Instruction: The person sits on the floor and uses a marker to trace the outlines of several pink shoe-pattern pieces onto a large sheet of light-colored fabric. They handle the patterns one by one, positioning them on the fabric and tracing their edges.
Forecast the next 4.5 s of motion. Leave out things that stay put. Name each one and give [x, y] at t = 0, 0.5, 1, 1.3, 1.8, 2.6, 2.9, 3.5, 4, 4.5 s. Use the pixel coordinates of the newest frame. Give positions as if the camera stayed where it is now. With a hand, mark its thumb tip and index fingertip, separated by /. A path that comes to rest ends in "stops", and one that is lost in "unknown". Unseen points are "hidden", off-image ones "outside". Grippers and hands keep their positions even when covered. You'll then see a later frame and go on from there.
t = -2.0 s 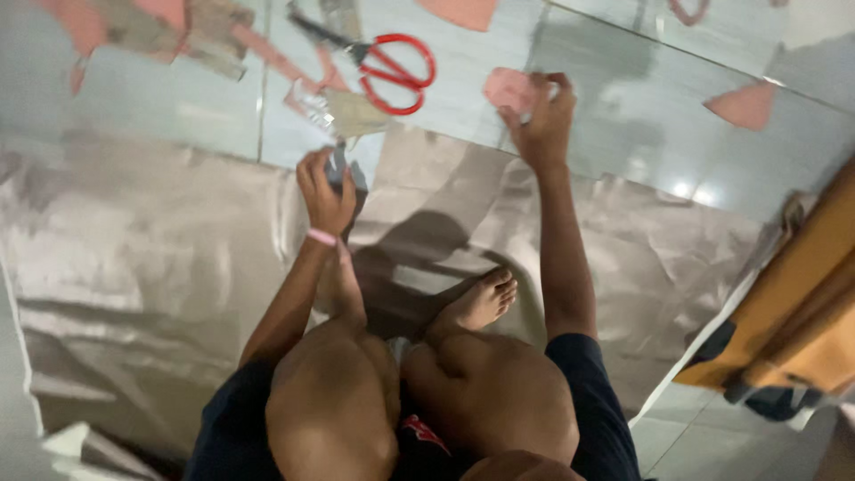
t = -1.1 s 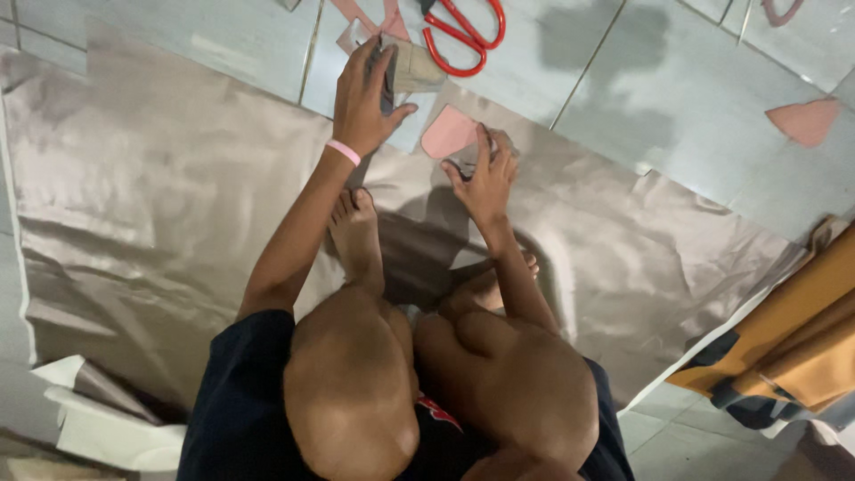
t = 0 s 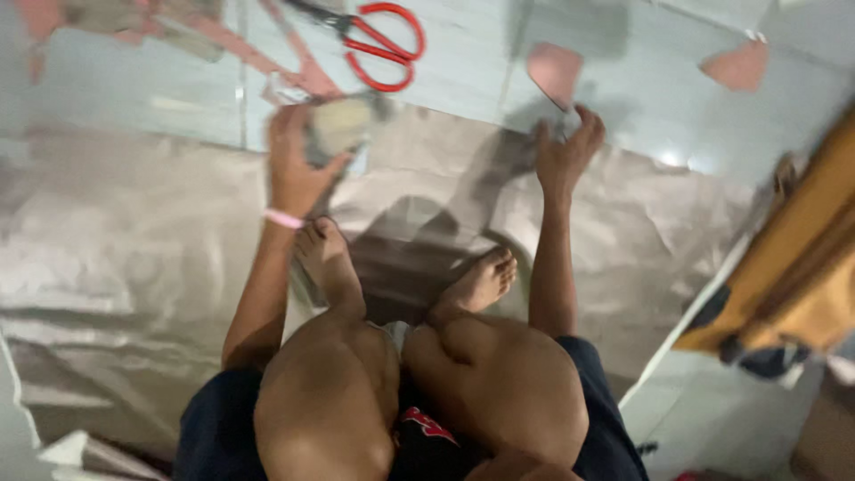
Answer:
rounded gray-olive pattern piece: [345, 123] [478, 63] stops
small slotted rectangular template: [283, 91] [283, 91] [322, 109] [322, 122] [258, 90] [333, 91] [337, 141] stops
gray paddle-shaped pattern piece: [187, 33] hidden hidden hidden hidden hidden hidden hidden [144, 79] [291, 68]
left hand: [348, 155]/[305, 105] [396, 119]/[374, 80] [326, 112]/[303, 62] [319, 127]/[309, 115] [277, 117]/[252, 95] [288, 129]/[265, 84] [269, 116]/[259, 85] [204, 16]/[171, 18] [201, 113]/[176, 92] [343, 145]/[323, 118]
right hand: [545, 123]/[579, 108] [540, 139]/[560, 128] [541, 139]/[557, 132] [539, 140]/[554, 134] [538, 140]/[552, 135] [538, 139]/[554, 135] [539, 139]/[556, 134] [546, 140]/[563, 137] [543, 139]/[558, 136] [511, 142]/[523, 132]

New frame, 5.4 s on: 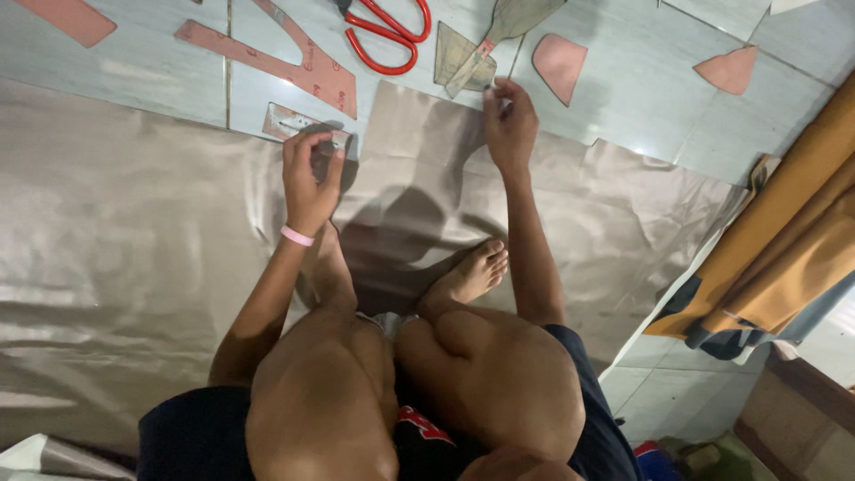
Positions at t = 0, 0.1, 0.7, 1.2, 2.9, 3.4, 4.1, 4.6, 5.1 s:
small rounded pink pattern piece: [558, 65] [558, 65] [563, 60] [561, 60] [516, 39] stops
small slotted rectangular template: [305, 130] [308, 129] [323, 135] [329, 138] [244, 55] stops
long pink T-shaped pattern piece: hidden hidden hidden hidden hidden [155, 84] [170, 64] stops
pink bow pattern with striped strip: hidden hidden hidden hidden hidden hidden outside outside [318, 65]
left hand: [341, 154]/[328, 138] [343, 158]/[331, 140] [319, 168]/[293, 117] [311, 171]/[293, 114] unknown
right hand: [490, 92]/[499, 79] [468, 99]/[481, 72] [546, 91]/[578, 72] [572, 58]/[571, 50] [368, 170]/[368, 157] [368, 168]/[368, 157] [375, 181]/[373, 164] [568, 141]/[580, 129] [710, 77]/[723, 80]

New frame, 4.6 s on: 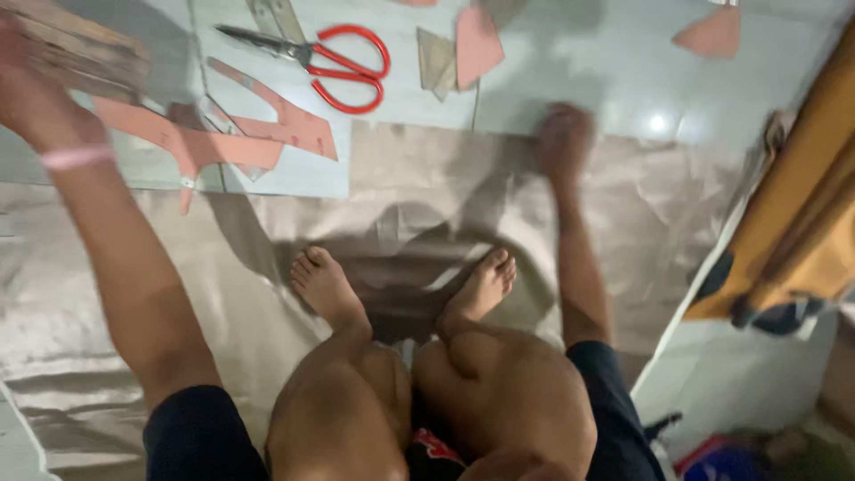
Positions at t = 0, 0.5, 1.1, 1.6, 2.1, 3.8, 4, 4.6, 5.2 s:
rounded gray-olive pattern piece: [434, 59] [434, 59] [434, 59] [434, 59] [434, 59] hidden hidden [413, 138] [402, 132]
pink bow pattern with striped strip: [67, 56] [256, 122] [182, 130] [243, 124] [379, 139] [602, 37] stops
pink triangular pattern piece with writing: [711, 33] [685, 27] [583, 62] hidden hidden [653, 34] stops
left hand: [30, 24]/[8, 15] [283, 165]/[255, 149] [228, 153]/[189, 143] [273, 162]/[242, 150] [386, 174]/[365, 151] [359, 168]/[348, 154] [343, 167]/[334, 155] [350, 164]/[342, 150] [351, 164]/[344, 151]
right hand: [547, 128]/[556, 114] [681, 32]/[696, 31] [584, 42]/[614, 32] unknown

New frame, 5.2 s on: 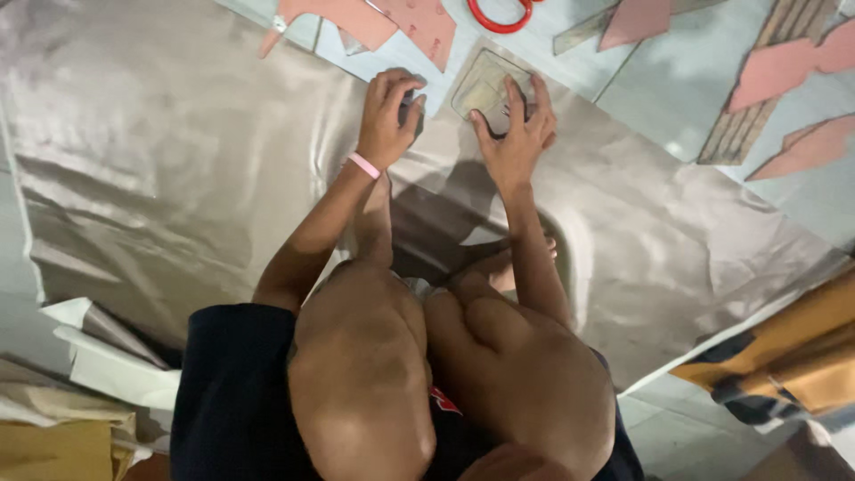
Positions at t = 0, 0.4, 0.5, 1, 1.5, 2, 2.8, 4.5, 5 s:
rounded gray-olive pattern piece: [486, 88] [480, 85] [481, 86] outside stops
pink triangular pattern piece with writing: [806, 150] [806, 150] [806, 150] [806, 150] [791, 105] [476, 50] [350, 103] hidden hidden
left hand: [418, 101]/[417, 84] [408, 98]/[408, 82] [409, 98]/[409, 85] [399, 95]/[400, 87] [397, 89]/[397, 83] [399, 95]/[399, 90] [416, 114]/[401, 74] [144, 14]/[101, 9] unknown
right hand: [471, 114]/[507, 79] [480, 106]/[515, 49] [489, 93]/[520, 43] [745, 65]/[778, 64] [737, 139]/[752, 132] [497, 109]/[512, 86] [468, 108]/[469, 88] [445, 119]/[453, 102] [446, 119]/[452, 104]

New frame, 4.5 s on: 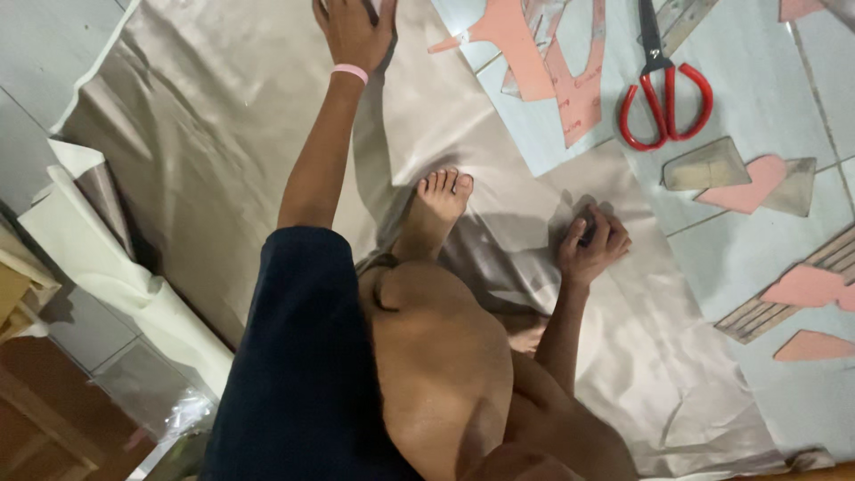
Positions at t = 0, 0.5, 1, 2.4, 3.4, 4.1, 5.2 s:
pink triangular pattern piece with writing: hidden hidden hidden [503, 32] [635, 191] [664, 177] [659, 171]
right hand: [580, 217]/[592, 207] [580, 218]/[590, 209] [585, 217]/[594, 211] outside [582, 197]/[631, 207] [597, 187]/[645, 199] [601, 188]/[646, 194]

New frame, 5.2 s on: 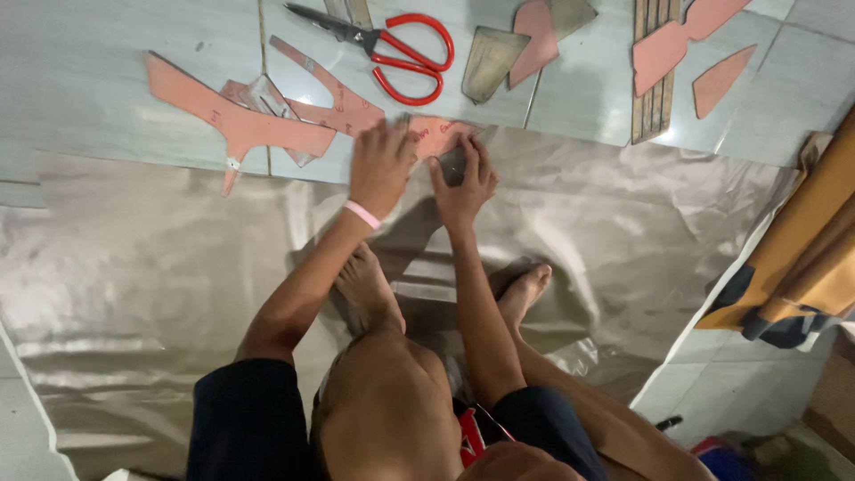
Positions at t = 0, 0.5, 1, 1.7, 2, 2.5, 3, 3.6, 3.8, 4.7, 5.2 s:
pink triangular pattern piece with writing: [436, 135] [431, 136] [441, 131] [431, 137] [436, 139] [463, 158] [470, 151] stops
left hand: [414, 158]/[414, 132] [425, 158]/[437, 142] [435, 169]/[446, 149] [433, 167]/[453, 155] [435, 164]/[454, 146] [438, 166]/[448, 153] stops
right hand: [435, 164]/[467, 138] [443, 152]/[434, 140] [432, 162]/[410, 153] [428, 131]/[431, 117] [466, 138]/[461, 126] [477, 205]/[467, 194] [469, 194]/[459, 188] [517, 163]/[511, 155] [507, 159]/[501, 149] [489, 191]/[479, 184] [492, 177]/[483, 172]

